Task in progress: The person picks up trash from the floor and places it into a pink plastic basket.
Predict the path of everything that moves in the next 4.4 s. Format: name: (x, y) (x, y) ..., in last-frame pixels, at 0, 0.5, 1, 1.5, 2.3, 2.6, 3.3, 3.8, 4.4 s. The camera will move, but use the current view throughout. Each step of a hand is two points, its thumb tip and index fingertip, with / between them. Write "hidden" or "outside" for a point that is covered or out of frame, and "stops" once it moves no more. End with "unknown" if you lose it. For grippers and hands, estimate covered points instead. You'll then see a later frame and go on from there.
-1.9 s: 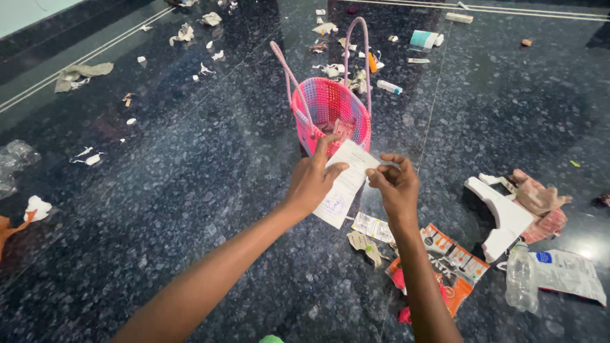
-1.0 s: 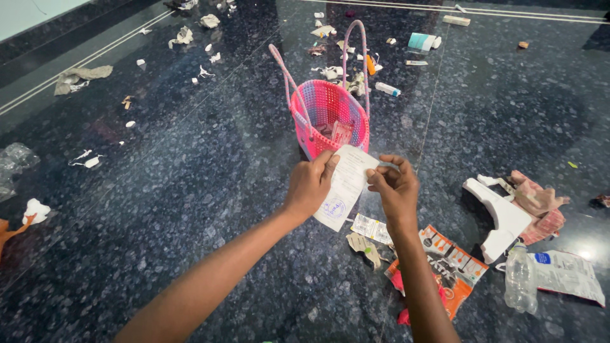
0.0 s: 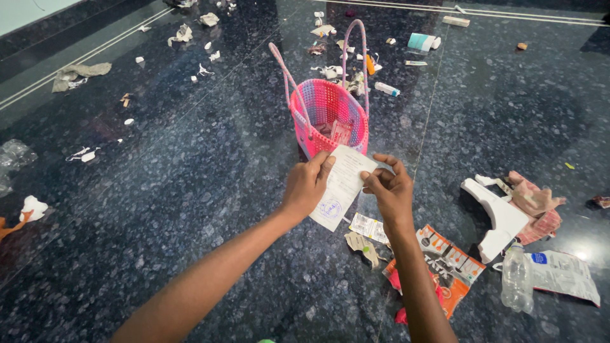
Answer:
left hand: (333, 158)/(329, 166) (332, 160)/(323, 172) (330, 160)/(322, 175) (329, 161)/(322, 174) (330, 162)/(322, 176) stops
right hand: (365, 174)/(373, 157) (363, 176)/(373, 161) (363, 176)/(372, 162) (363, 177)/(372, 163) (365, 177)/(372, 164) (365, 178)/(372, 164) (364, 179)/(371, 166) stops

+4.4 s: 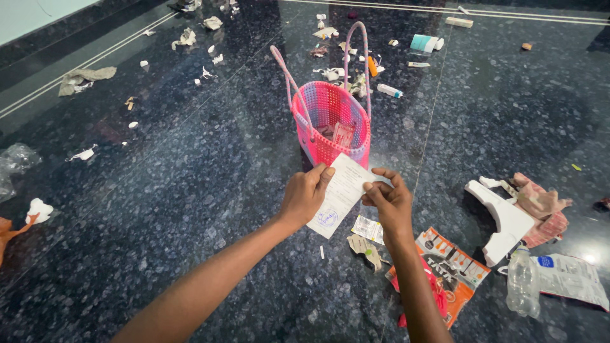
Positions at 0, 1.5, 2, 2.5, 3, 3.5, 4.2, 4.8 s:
right hand: (368, 185)/(374, 172) (356, 188)/(363, 175) (359, 188)/(366, 176) (360, 189)/(365, 178) stops

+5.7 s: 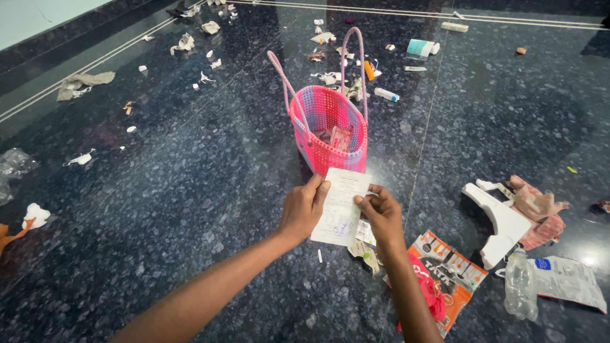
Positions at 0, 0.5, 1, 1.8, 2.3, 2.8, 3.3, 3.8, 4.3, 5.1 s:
white stamped paper receipt: (340, 207) (339, 205) (342, 204) (340, 205) (340, 205) (339, 205) (340, 204) (341, 204) (329, 185) (334, 207)
left hand: (329, 183)/(323, 190) (326, 180)/(322, 185) (323, 180)/(317, 171) (324, 198)/(321, 192) (324, 198)/(321, 193) (323, 198)/(321, 191) (321, 196)/(323, 189) (320, 196)/(323, 187) (328, 194)/(337, 190) (319, 198)/(333, 195)
right hand: (358, 198)/(361, 189) (351, 203)/(353, 193) (353, 203)/(355, 193) (353, 206)/(356, 197) (353, 206)/(355, 198) (353, 206)/(354, 197) (355, 204)/(355, 197) (355, 204)/(356, 197) (330, 213)/(333, 195) (352, 204)/(349, 202)

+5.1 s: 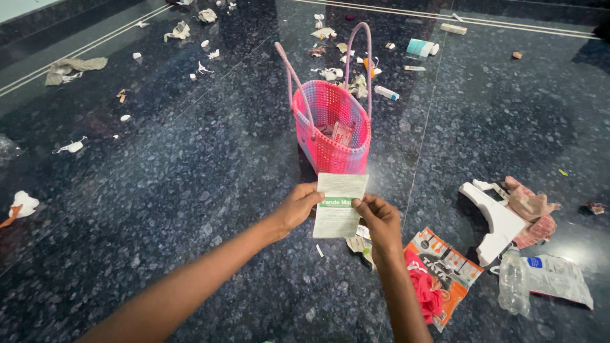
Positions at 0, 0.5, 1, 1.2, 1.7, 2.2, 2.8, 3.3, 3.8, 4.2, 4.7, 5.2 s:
white stamped paper receipt: (338, 205) (338, 199) (334, 211) (332, 213) (346, 201) (351, 125) hidden hidden hidden hidden hidden hidden
small white paper strip: (319, 251) (319, 251) (319, 251) (319, 251) (319, 251) (319, 251) (319, 251) (319, 251) (318, 254) (321, 253) (319, 251) (331, 227)
left hand: (324, 196)/(337, 193) (317, 190)/(318, 170) (326, 221)/(329, 197) (323, 210)/(324, 203) (336, 200)/(335, 200) (342, 137)/(346, 133) (341, 165)/(339, 149) (313, 251)/(315, 246) (311, 249)/(315, 245) (312, 250)/(313, 247) (316, 243)/(316, 243) (330, 220)/(331, 217)
right hand: (357, 202)/(354, 200) (355, 201)/(366, 187) (353, 208)/(350, 204) (341, 218)/(344, 207) (352, 202)/(364, 192) (354, 135)/(365, 117) (361, 207)/(370, 194) (323, 257)/(327, 246) (322, 257)/(323, 255) (319, 257)/(323, 254) (320, 256)/(323, 253) (333, 232)/(335, 234)

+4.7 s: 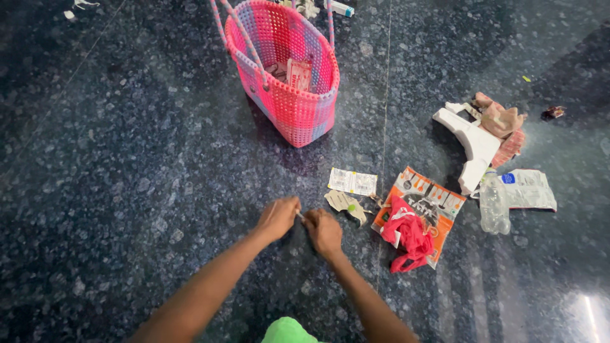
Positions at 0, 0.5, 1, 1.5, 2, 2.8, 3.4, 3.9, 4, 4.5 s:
small white paper strip: (300, 215) (309, 187) (310, 80) hidden hidden hidden hidden hidden hidden hidden
torn green and beige paper scrap: (346, 206) (346, 206) (346, 206) (346, 206) (342, 201) (354, 182) (364, 142) (345, 102) (345, 86) (299, 65)
left hand: (295, 208)/(295, 207) (307, 180)/(308, 176) (308, 93)/(307, 74) (305, 131)/(302, 113) (331, 226)/(336, 221) (332, 181)/(338, 181) (346, 156)/(343, 140) (325, 100)/(317, 89) (318, 95)/(298, 77) (305, 74)/(294, 50)
right hand: (302, 220)/(305, 216) (312, 192)/(314, 192) (313, 80)/(320, 76) (346, 121)/(350, 107) (351, 209)/(358, 193) (367, 192)/(366, 196) (375, 143)/(377, 145) (364, 112)/(369, 100) (363, 100)/(371, 87) (305, 53)/(325, 37)

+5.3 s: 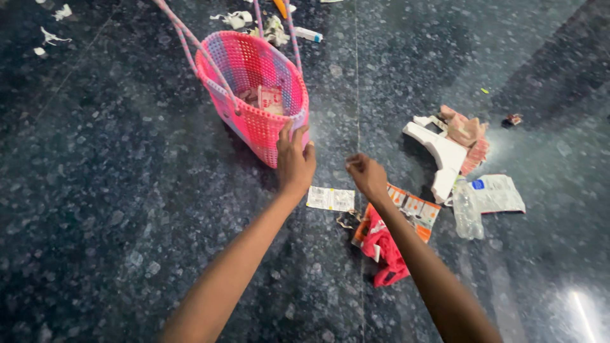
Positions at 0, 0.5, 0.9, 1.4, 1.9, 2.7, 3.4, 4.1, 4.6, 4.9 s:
small brown stringy scrap: (347, 219) (347, 219) (356, 218) (368, 188) (357, 188) (351, 189) (343, 182) (331, 177) (329, 169) (309, 143)
left hand: (310, 145)/(305, 126) (347, 204)/(347, 190) (352, 208)/(349, 192) (360, 204)/(355, 184) (362, 199)/(367, 177) (347, 181)/(349, 185) (337, 164)/(350, 168) (327, 159)/(338, 160) (325, 157)/(332, 154) (308, 138)/(312, 134)
right hand: (348, 166)/(349, 162) (360, 216)/(363, 215) (366, 218)/(368, 217) (368, 190)/(367, 191) (359, 186)/(364, 185) (354, 183)/(354, 182) (345, 169)/(345, 166) (331, 173)/(332, 161) (333, 163)/(331, 157) (311, 154)/(309, 137)

